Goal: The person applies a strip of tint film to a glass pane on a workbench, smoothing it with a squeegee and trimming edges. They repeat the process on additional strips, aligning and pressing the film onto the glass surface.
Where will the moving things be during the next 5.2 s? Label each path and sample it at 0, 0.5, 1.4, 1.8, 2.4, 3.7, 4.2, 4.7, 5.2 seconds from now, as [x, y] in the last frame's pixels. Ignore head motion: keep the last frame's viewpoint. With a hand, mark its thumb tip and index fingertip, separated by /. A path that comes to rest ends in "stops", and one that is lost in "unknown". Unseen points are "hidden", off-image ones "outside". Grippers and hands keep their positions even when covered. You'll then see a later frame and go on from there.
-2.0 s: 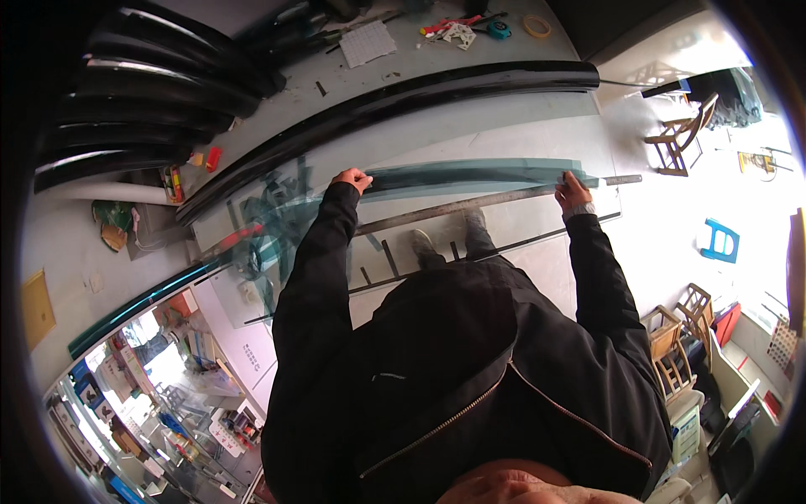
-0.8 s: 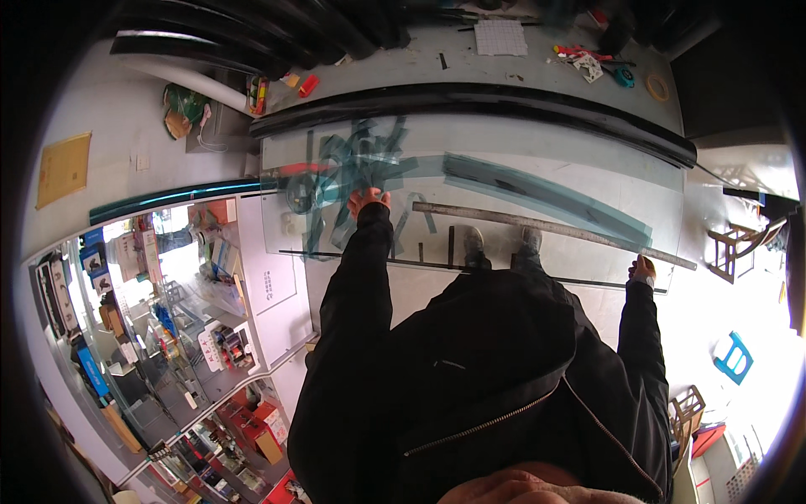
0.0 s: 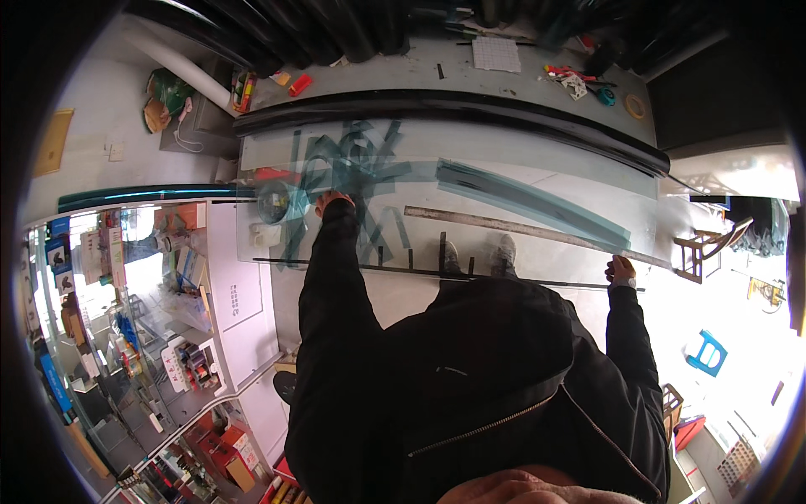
teal tint film strip: [346, 170] [376, 141] [533, 197] [527, 213] [532, 207] [554, 202] [577, 219] [546, 210] [539, 212]
left hand: [346, 197]/[338, 193] [381, 151]/[374, 137] [521, 244]/[538, 246] [514, 248]/[528, 253] [516, 220]/[523, 220] [537, 203]/[549, 203] [491, 176]/[507, 178] [461, 173]/[459, 174] [446, 175]/[444, 175]
right hand: [615, 257]/[613, 256] [579, 233]/[575, 233] [544, 217]/[540, 214] [539, 225]/[540, 207] [552, 208]/[545, 204] [586, 228]/[587, 208] [633, 237]/[617, 223] [627, 240]/[619, 240] [620, 240]/[617, 244]

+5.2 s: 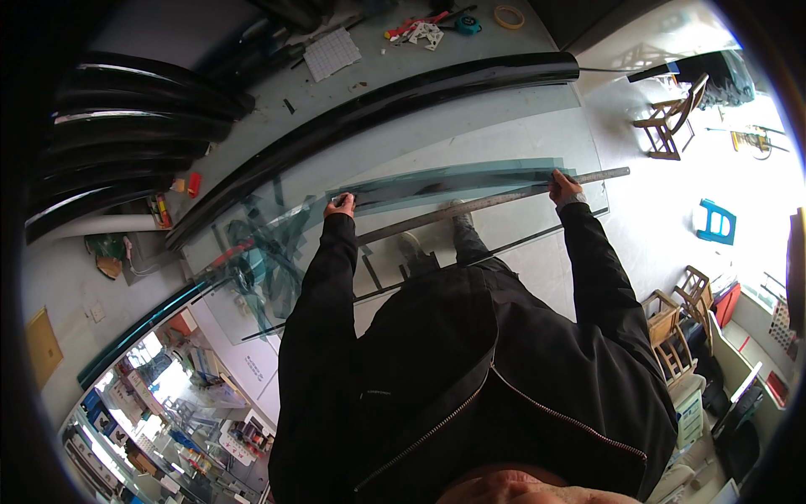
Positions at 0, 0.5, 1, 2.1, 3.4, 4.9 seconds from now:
teal tint film strip: hidden hidden hidden [282, 236] [240, 239] [449, 203]
left hand: [350, 193]/[348, 193] [352, 196]/[343, 198] [309, 244]/[299, 241] [310, 250]/[289, 258] [235, 252]/[238, 249] [400, 235]/[400, 226]
right hand: [555, 170]/[554, 176] [559, 180]/[573, 180] [571, 186]/[580, 178] [553, 189]/[552, 186] [513, 187]/[512, 187] [561, 165]/[542, 158]

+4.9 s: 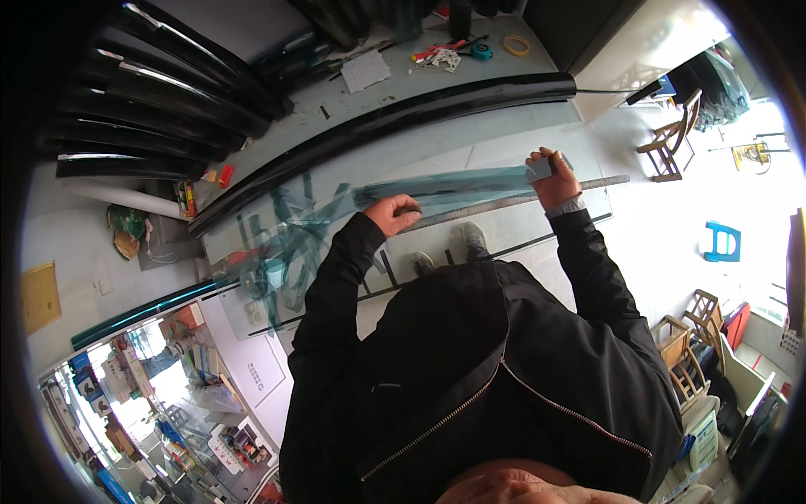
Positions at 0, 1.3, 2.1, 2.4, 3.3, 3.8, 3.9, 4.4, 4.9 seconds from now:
teal tint film strip: hidden hidden [299, 219] [296, 206] [430, 193] [462, 185] stops
left hand: [419, 216]/[419, 210] [368, 200]/[362, 197] [326, 233]/[315, 233] [316, 213]/[310, 212] [409, 217]/[411, 212] [377, 197]/[368, 192] [377, 196]/[369, 193] [370, 202]/[365, 202] [363, 203]/[352, 198]
right hand: [560, 154]/[543, 150] [564, 186]/[569, 188] [581, 199]/[586, 195] [555, 186]/[555, 184] [510, 154]/[493, 154] [563, 170]/[555, 173] [562, 174]/[555, 179] [555, 184]/[554, 187] [579, 193]/[587, 192]

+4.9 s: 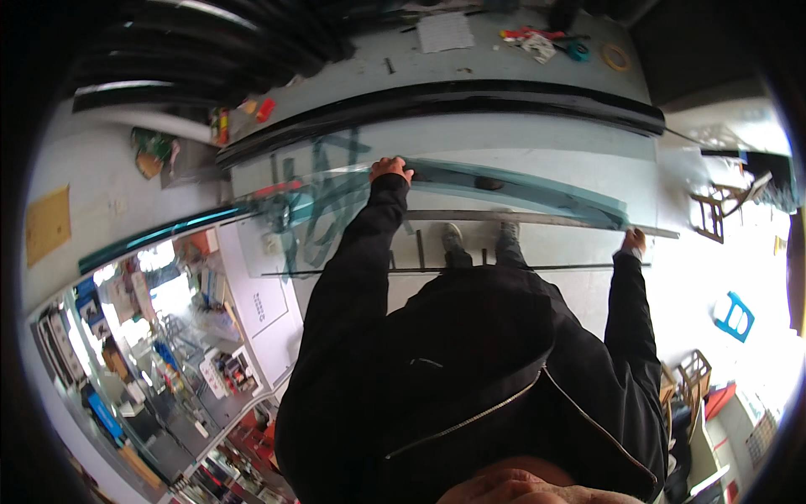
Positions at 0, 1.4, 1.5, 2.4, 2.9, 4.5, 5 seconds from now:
teal tint film strip: hidden [338, 176] [336, 177] [315, 171] [309, 169] [518, 188] [517, 189]
left hand: [410, 173]/[400, 165] [346, 198]/[341, 203] [343, 197]/[339, 202] [313, 189]/[303, 193] [295, 165]/[287, 171] [429, 175]/[426, 168] [425, 173]/[420, 165]
right hand: [628, 228]/[635, 229] [611, 223]/[611, 219] [607, 221]/[607, 217] [593, 218]/[591, 216] [591, 221]/[589, 219] [600, 206]/[597, 206] [594, 207]/[593, 210]

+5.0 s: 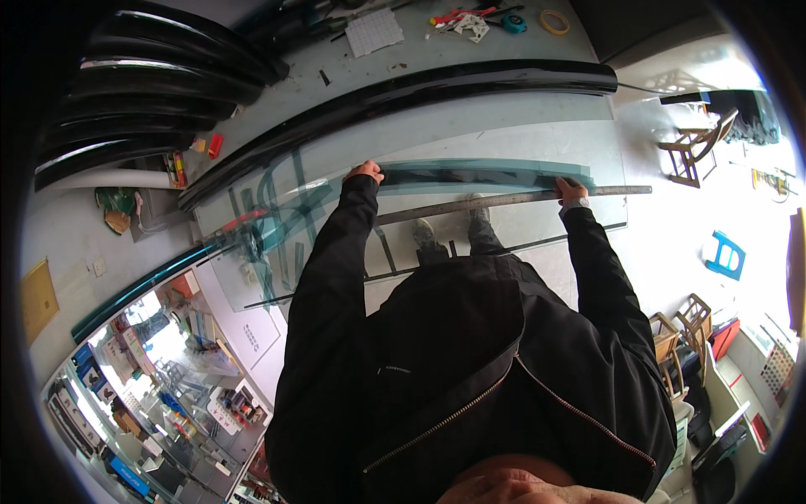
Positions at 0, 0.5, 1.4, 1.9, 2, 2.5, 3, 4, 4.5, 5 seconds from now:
teal tint film strip: hidden [270, 197] [286, 191] [451, 241] [451, 227] [472, 182] [470, 174] [470, 172] hidden hidden
left hand: [380, 177]/[374, 169] [353, 188]/[343, 178] [328, 192]/[321, 188] [449, 247]/[456, 231] [437, 237]/[442, 219] [388, 189]/[379, 183] [364, 176]/[361, 172] [357, 181]/[343, 179] [330, 238]/[305, 241] [336, 233]/[325, 231]
right hand: [557, 177]/[557, 179] [578, 192]/[590, 188] [540, 188]/[538, 186] [501, 190]/[473, 193] [521, 181]/[498, 183] [573, 179]/[558, 177] [570, 176]/[563, 177] [597, 188]/[605, 190] [584, 180]/[585, 180] [579, 186]/[580, 184]

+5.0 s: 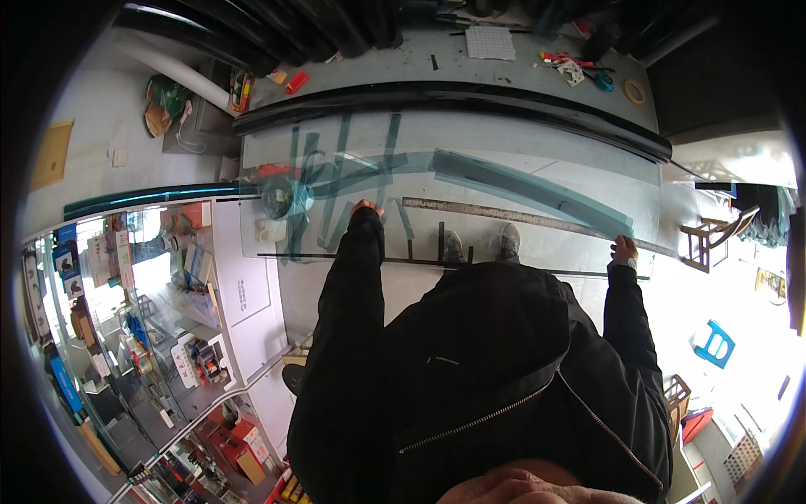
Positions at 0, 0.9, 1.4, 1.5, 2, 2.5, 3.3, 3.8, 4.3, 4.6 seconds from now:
teal tint film strip: [388, 161] [510, 196] [556, 207] [552, 203] [549, 194] [546, 194] [544, 197] hidden hidden hidden
left hand: [383, 212]/[371, 207] [505, 208]/[510, 181] [500, 210]/[505, 192] [484, 197]/[484, 190] [452, 171]/[448, 166] [456, 170]/[450, 163] [451, 161]/[442, 150] [369, 197]/[357, 181] [384, 189]/[377, 178] [387, 190]/[376, 175]
right hand: [619, 234]/[619, 234] [541, 220]/[520, 219] [613, 203]/[602, 197] [621, 208]/[610, 203] [623, 224]/[616, 220] [618, 226]/[615, 225] [623, 258]/[630, 257] [626, 245]/[627, 243] [621, 242]/[621, 239] [614, 242]/[614, 240]

